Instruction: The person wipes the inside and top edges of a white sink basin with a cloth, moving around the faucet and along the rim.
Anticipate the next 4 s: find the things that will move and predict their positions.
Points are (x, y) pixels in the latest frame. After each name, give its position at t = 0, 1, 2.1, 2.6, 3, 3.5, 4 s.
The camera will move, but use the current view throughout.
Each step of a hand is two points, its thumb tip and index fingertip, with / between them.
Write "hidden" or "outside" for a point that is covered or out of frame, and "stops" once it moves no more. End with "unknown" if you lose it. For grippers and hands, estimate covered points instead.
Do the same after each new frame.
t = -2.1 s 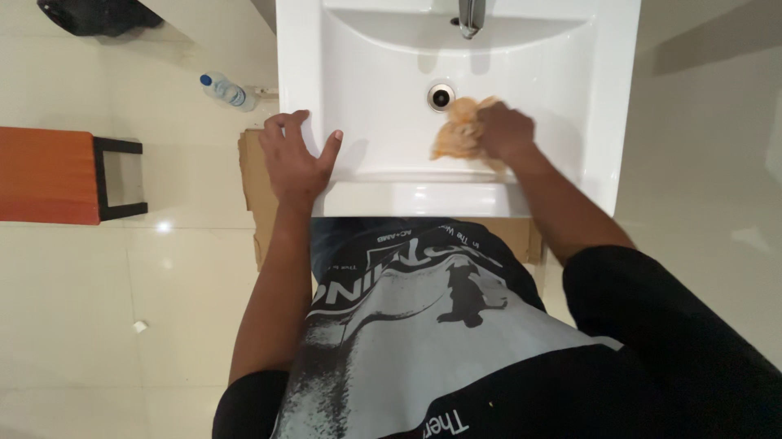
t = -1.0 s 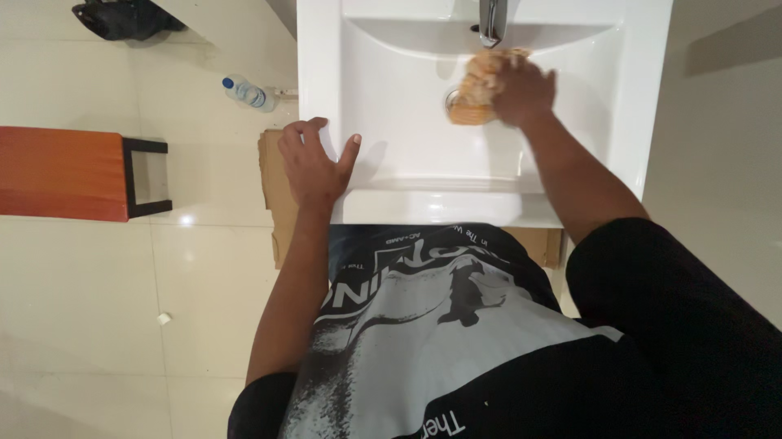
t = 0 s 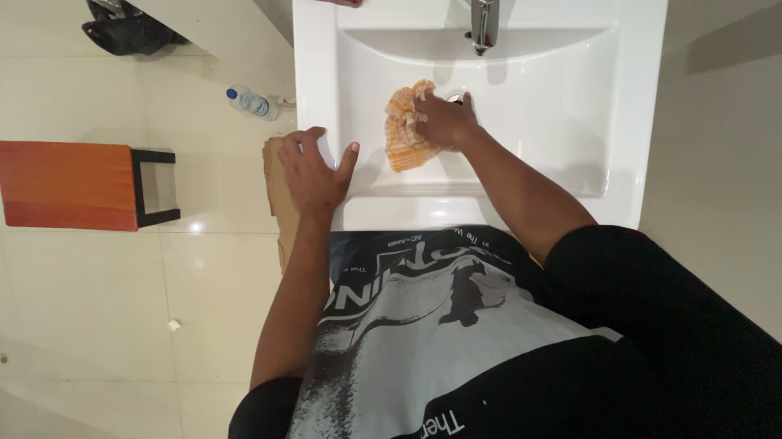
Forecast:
orange checkered cloth: (411, 124) (412, 127) (499, 100) (396, 90) (424, 132) (515, 113) (421, 98)
left hand: (355, 149)/(321, 132) (357, 149)/(321, 133) (359, 149)/(323, 133) (360, 149)/(323, 132) (357, 148)/(323, 132) (356, 153)/(321, 132) (365, 156)/(306, 124)
right hand: (419, 128)/(417, 106) (415, 128)/(416, 102) (521, 106)/(532, 85) (404, 102)/(406, 83) (439, 140)/(432, 118) (529, 122)/(531, 89) (406, 123)/(420, 74)

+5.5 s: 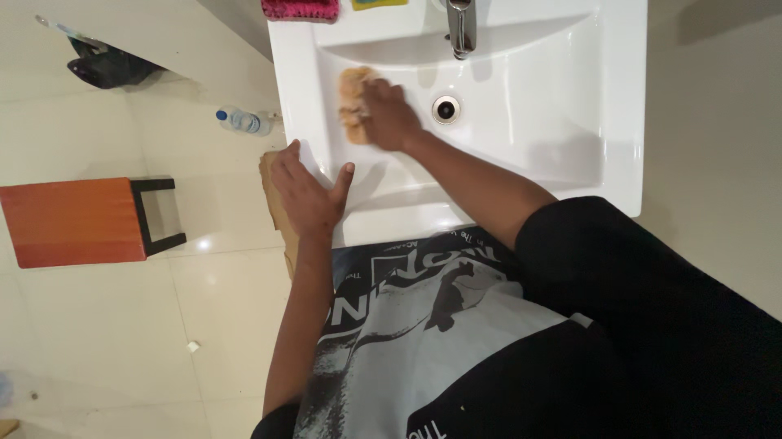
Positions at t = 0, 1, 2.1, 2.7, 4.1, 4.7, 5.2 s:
orange checkered cloth: (359, 105) (487, 169) (577, 91) (371, 91) (464, 84) (595, 127) (517, 89)
left hand: (354, 164)/(295, 144) (343, 161)/(295, 142) (331, 153)/(294, 137) (339, 148)/(304, 135) (336, 147)/(303, 135) (336, 147)/(301, 135) (342, 149)/(305, 139)
right hand: (374, 120)/(377, 83) (511, 177)/(499, 170) (592, 111)/(593, 82) (371, 116)/(373, 86) (473, 99)/(467, 64) (579, 154)/(590, 113) unknown

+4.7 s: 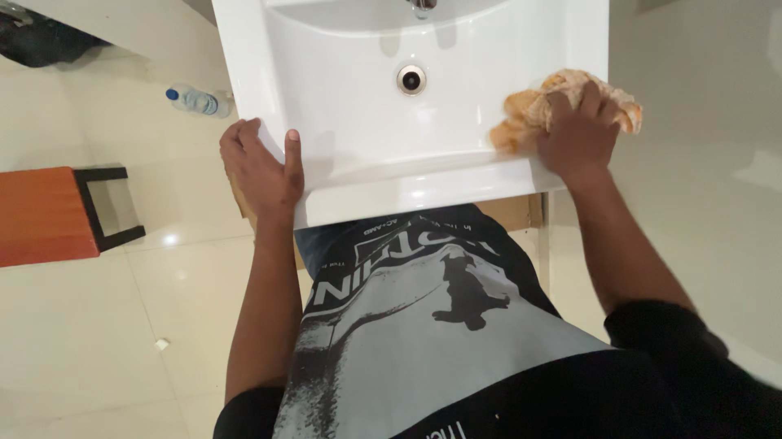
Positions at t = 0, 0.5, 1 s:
orange checkered cloth: (560, 110) (482, 71) (404, 32)

